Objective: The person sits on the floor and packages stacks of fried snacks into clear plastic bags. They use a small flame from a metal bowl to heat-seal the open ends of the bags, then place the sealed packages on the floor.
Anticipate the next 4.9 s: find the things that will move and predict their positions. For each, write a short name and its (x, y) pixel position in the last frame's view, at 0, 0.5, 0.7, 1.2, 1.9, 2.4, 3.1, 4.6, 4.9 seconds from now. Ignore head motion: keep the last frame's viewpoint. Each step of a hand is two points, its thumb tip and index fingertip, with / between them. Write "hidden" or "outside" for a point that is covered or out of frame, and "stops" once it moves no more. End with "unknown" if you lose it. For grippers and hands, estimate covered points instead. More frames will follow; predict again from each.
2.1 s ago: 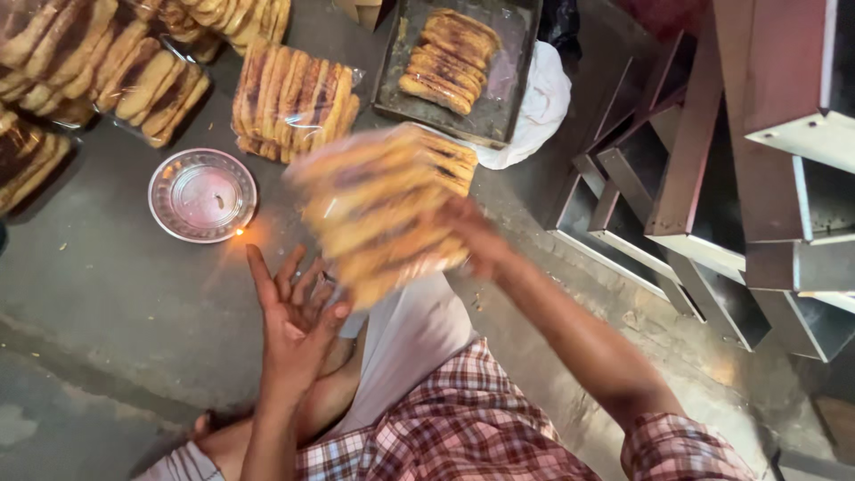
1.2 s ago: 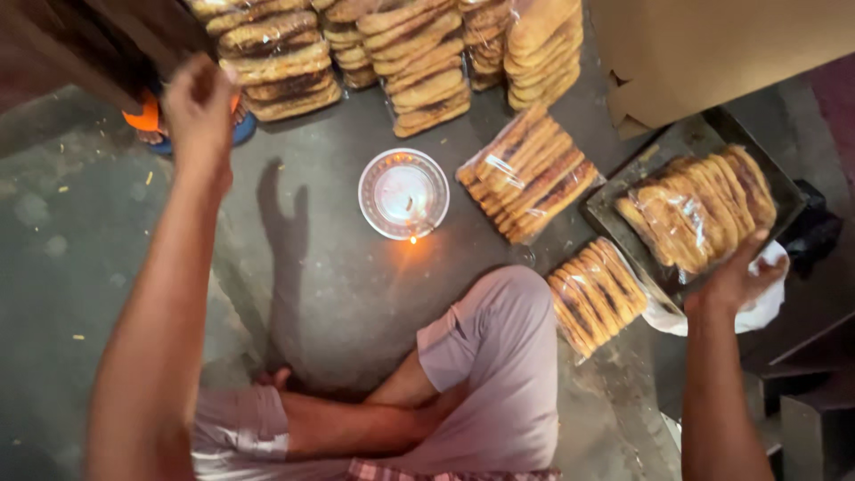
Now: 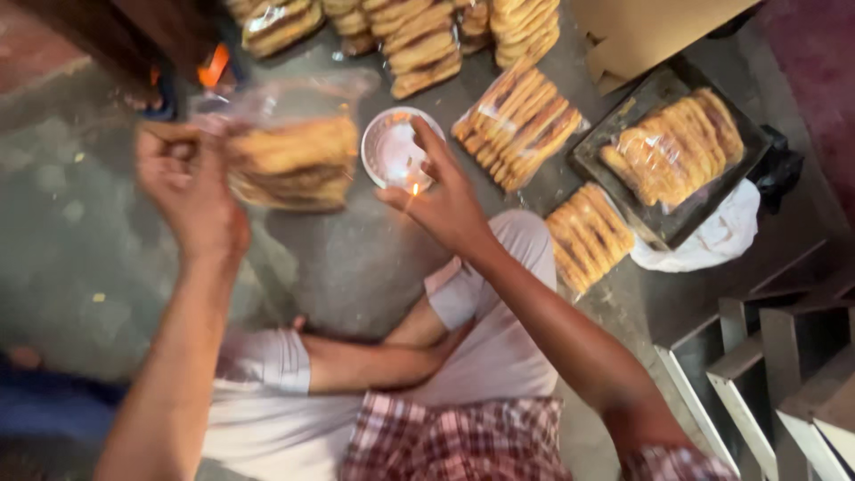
clear bag of dark-streaked fried snacks: (287, 158) (359, 303) (373, 309) (374, 324) (378, 356) (380, 358) (392, 337) (387, 263) (376, 273)
left hand: (215, 125)/(193, 132) (307, 335)/(286, 295) (347, 368)/(316, 282) (329, 349)/(350, 306) (343, 363)/(357, 309) (336, 359)/(359, 308) (335, 357)/(354, 290) (346, 337)/(340, 278) (319, 325)/(324, 307)
right hand: (391, 195)/(415, 129) (403, 301)/(390, 295) (411, 309)/(396, 303) (453, 249)/(443, 224) (443, 198)/(419, 191) (442, 200)/(420, 195) (522, 235)/(529, 213) (418, 247)/(409, 239) (414, 263)/(408, 258)

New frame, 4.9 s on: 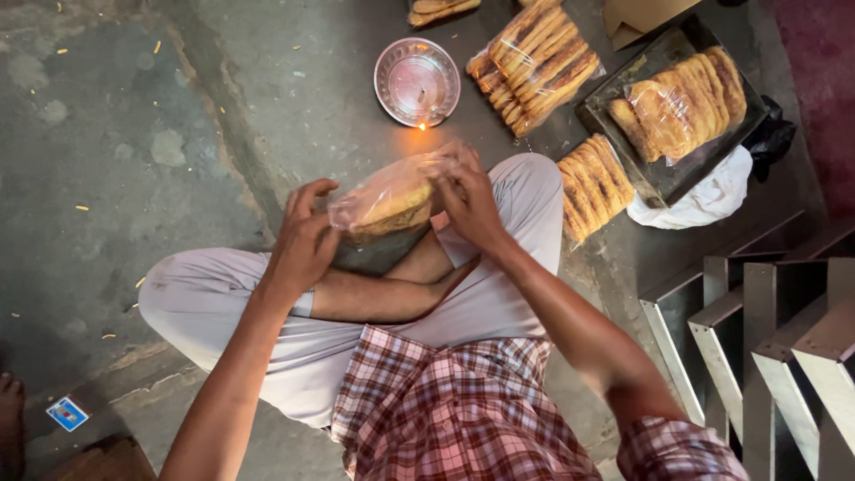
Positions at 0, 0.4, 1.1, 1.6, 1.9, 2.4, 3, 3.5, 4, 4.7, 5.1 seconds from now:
clear bag of dark-streaked fried snacks: (387, 200) (386, 214) (386, 226) (359, 156) outside (296, 98) (245, 86) (336, 173) (373, 185) (389, 177) (389, 176)
left hand: (340, 227)/(347, 210) (327, 220)/(322, 223) (341, 232)/(336, 248) (240, 119)/(273, 141) (126, 155)/(152, 150) (214, 141)/(229, 149) (189, 163)/(205, 164) (267, 208)/(275, 202) (357, 157)/(358, 153) (401, 134)/(396, 137) (406, 132)/(402, 133)
right hand: (436, 177)/(430, 172) (445, 189)/(430, 193) (440, 199)/(429, 192) (339, 32)/(357, 46) (296, 3)/(292, 7) (272, 13)/outside (237, 20)/outside (388, 135)/(390, 125) (411, 165)/(412, 163) (409, 177)/(423, 190) (406, 177)/(417, 198)

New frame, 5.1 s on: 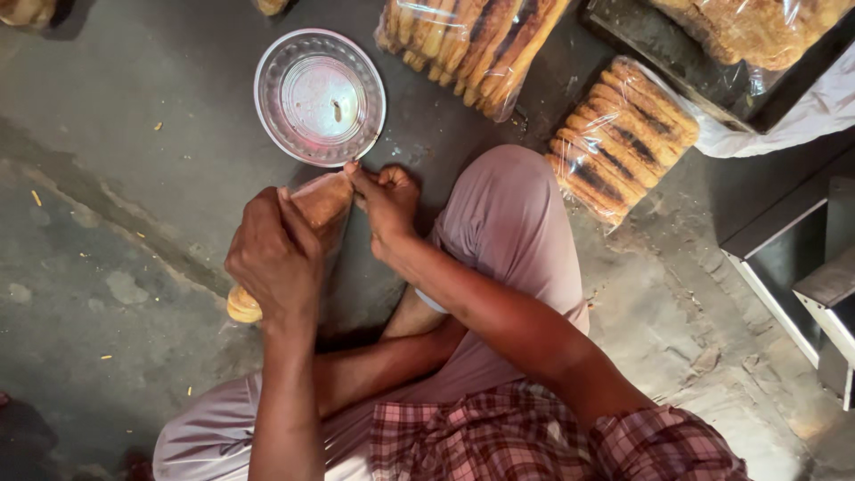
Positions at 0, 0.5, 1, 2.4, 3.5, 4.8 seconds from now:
clear bag of dark-streaked fried snacks: (314, 216) (313, 230) (298, 389) (404, 377) (372, 261) (403, 386)
left hand: (282, 193)/(279, 194) (292, 231)/(285, 222) (183, 467)/(201, 426) (342, 369)/(346, 361) (384, 328)/(321, 263) (389, 414)/(379, 412)
right hand: (352, 167)/(378, 184) (359, 181)/(374, 181) (362, 340)/(353, 327) (365, 358)/(355, 351) (360, 199)/(358, 204) (403, 317)/(411, 316)

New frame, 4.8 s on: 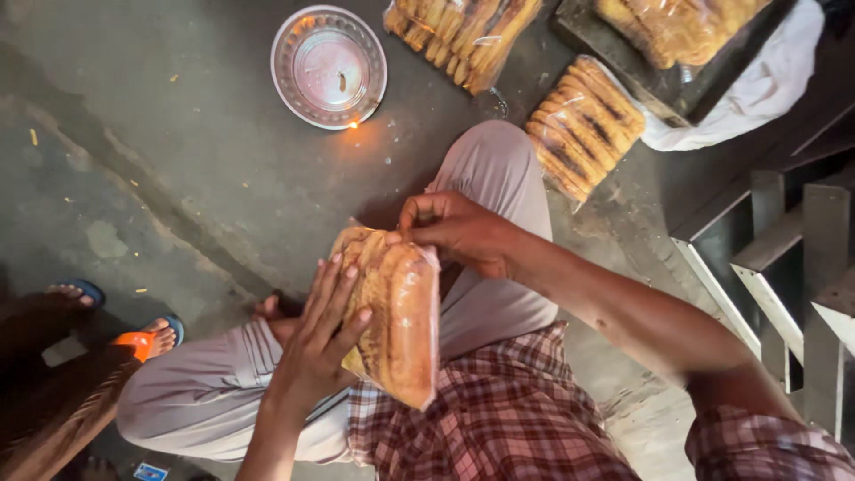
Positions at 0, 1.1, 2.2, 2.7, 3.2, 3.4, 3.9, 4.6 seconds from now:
clear bag of dark-streaked fried snacks: (390, 314) (616, 173) (630, 178) stops
clear bag of pale fried snacks: outside outside outside outside (103, 55) (108, 107) (301, 247) (329, 257)
left hand: (370, 354)/(372, 309) (547, 208)/(518, 132) (155, 91)/(136, 72) unknown
right hand: (397, 235)/(404, 236) (645, 203)/(648, 182) (495, 151)/(507, 119) (459, 141)/(466, 106) (439, 149)/(439, 120) (335, 182)/(333, 126) (312, 197)/(313, 203) (334, 202)/(319, 183)

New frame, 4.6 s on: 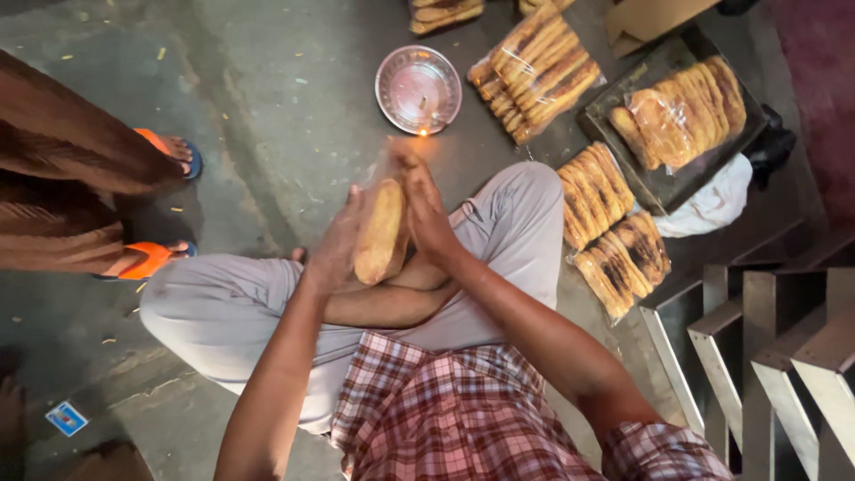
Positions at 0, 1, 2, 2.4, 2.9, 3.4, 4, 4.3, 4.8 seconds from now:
clear bag of pale fried snacks: (381, 227) (393, 221) (396, 230) (406, 231) (380, 222) (368, 202) (368, 232) (369, 212) outside
left hand: (364, 204)/(388, 194) (392, 243)/(378, 185) (389, 223)/(389, 204) (382, 228)/(384, 210) (368, 268)/(360, 247) (319, 202)/(322, 192) (297, 252)/(306, 235) (309, 240)/(317, 256) outside/(8, 155)
right hand: (416, 174)/(399, 162) (449, 206)/(412, 190) (443, 219)/(429, 202) (413, 203)/(425, 169) (401, 176)/(399, 177) (420, 154)/(414, 150) (438, 181)/(425, 183) (428, 174)/(428, 179) outside

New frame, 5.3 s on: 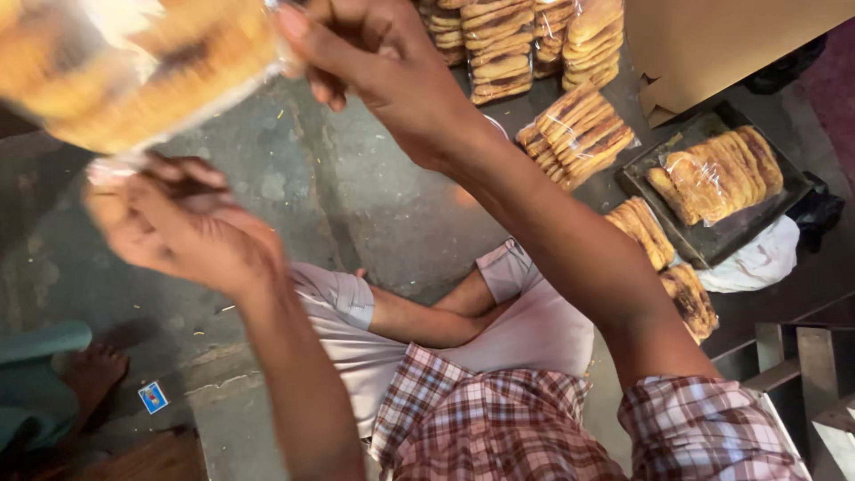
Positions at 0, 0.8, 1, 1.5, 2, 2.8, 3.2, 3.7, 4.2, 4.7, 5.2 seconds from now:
clear bag of pale fried snacks: (140, 67) (418, 213) (430, 212) (439, 212) (445, 203) (443, 205) (443, 203) (437, 224) (473, 258) (467, 273) (473, 278)
left hand: (151, 175)/(177, 174) (406, 189)/(404, 186) (424, 177)/(422, 178) (440, 165)/(436, 171) (453, 153)/(450, 158) (459, 156)/(453, 161) (468, 157)/(463, 161) (435, 165)/(421, 181) (435, 200)/(433, 213) (477, 216)/(474, 211) (471, 236)/(474, 226)
right hand: (313, 42)/(325, 77) (459, 195)/(455, 205) (462, 200)/(457, 211) (460, 216)/(465, 217) (464, 211)/(476, 224) (453, 214)/(465, 231) (453, 218)/(463, 230) (467, 246)/(465, 248) (519, 203)/(488, 198) (461, 248)/(463, 221) (469, 248)/(468, 237)

